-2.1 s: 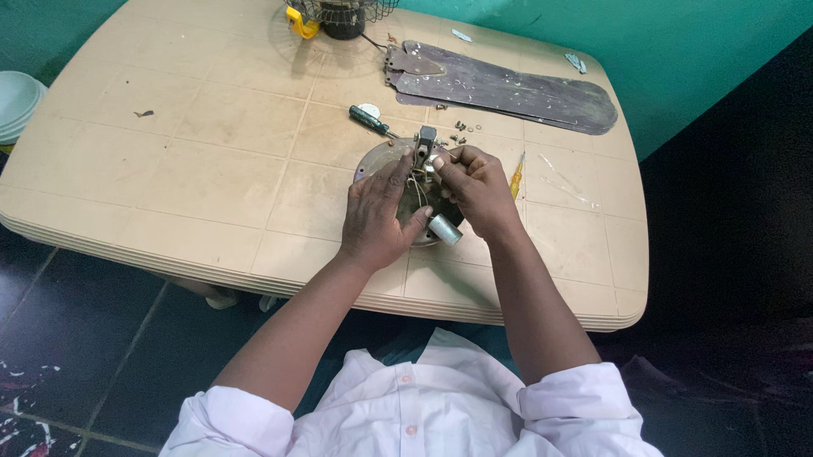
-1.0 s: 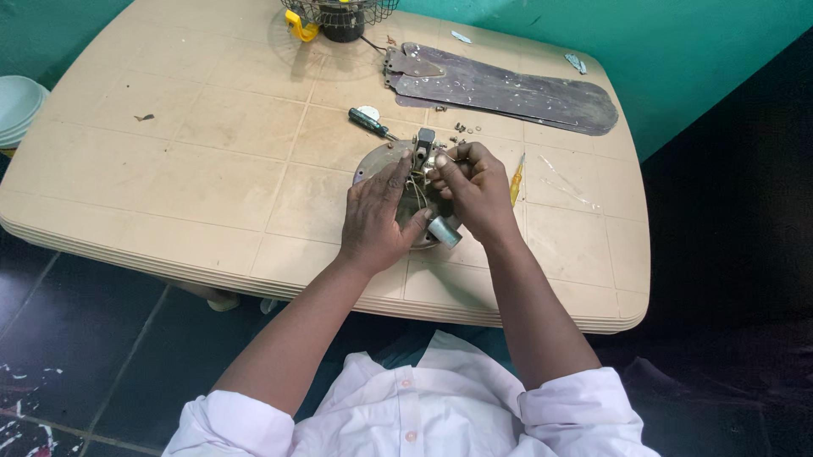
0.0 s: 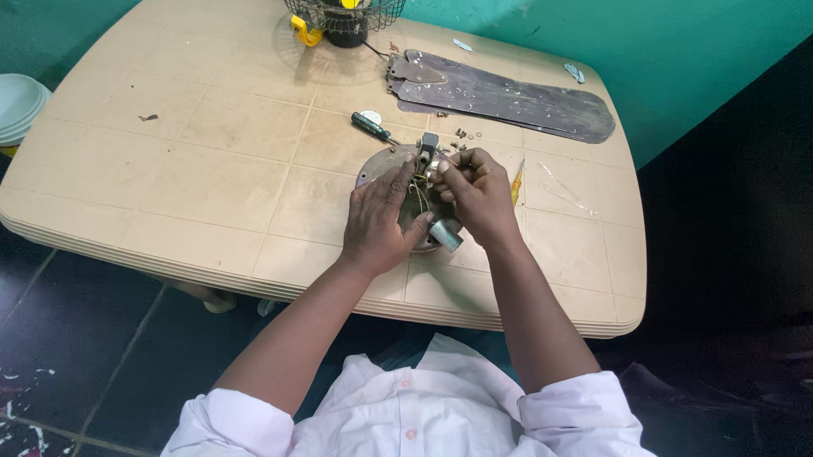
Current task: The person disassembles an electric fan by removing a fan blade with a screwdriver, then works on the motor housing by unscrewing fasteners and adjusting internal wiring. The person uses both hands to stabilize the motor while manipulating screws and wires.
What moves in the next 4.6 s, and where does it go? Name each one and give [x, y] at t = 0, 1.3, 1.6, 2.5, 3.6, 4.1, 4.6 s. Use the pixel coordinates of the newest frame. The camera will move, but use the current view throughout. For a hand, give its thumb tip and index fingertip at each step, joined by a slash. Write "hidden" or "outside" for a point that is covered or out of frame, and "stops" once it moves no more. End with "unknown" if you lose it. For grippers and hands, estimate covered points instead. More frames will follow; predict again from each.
small metal nut: [446, 157] [446, 157] [447, 157] [469, 161] hidden hidden hidden
right hand: [443, 167]/[444, 165] [437, 169]/[440, 167] [439, 176]/[443, 171] [468, 164]/[471, 161] [492, 180]/[491, 177] [433, 174]/[436, 162] [434, 170]/[438, 165]

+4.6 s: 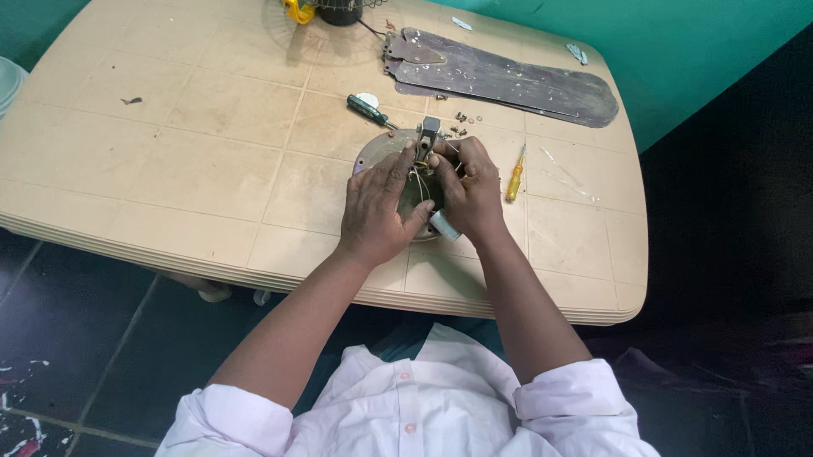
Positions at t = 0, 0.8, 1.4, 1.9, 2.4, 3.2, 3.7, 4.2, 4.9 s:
small metal washer: [438, 149] [442, 149] [441, 153] [485, 142] [499, 183] hidden hidden hidden [496, 182]
right hand: [434, 158]/[438, 152] [443, 158]/[446, 155] [437, 161]/[442, 159] [488, 145]/[485, 146] [504, 180]/[507, 177] [446, 168]/[448, 152] [435, 162]/[437, 154] [440, 167]/[445, 151] [522, 164]/[524, 163]

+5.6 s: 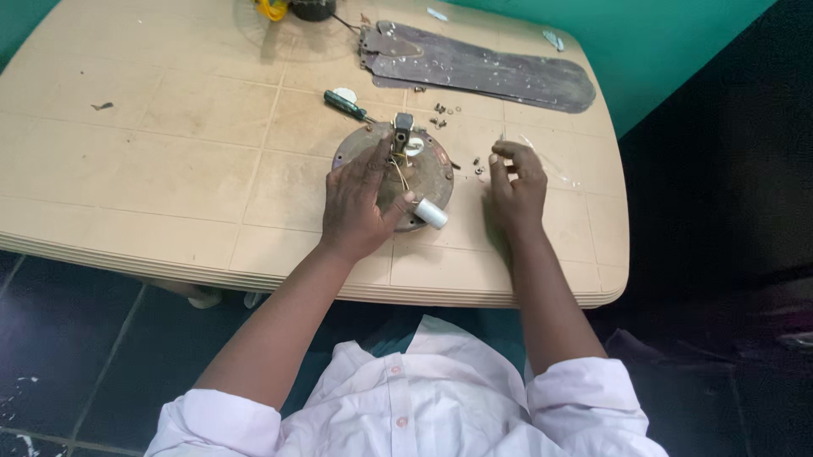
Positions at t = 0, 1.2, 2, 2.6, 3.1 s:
long steel bolt: hidden [383, 126] [373, 135] stops
left hand: [413, 195]/[387, 134] [377, 135]/[383, 132] [356, 128]/[365, 133] stops
right hand: [494, 157]/[495, 150] [401, 150]/[410, 134] [403, 155]/[403, 122] [401, 157]/[407, 124] [399, 138]/[399, 114]

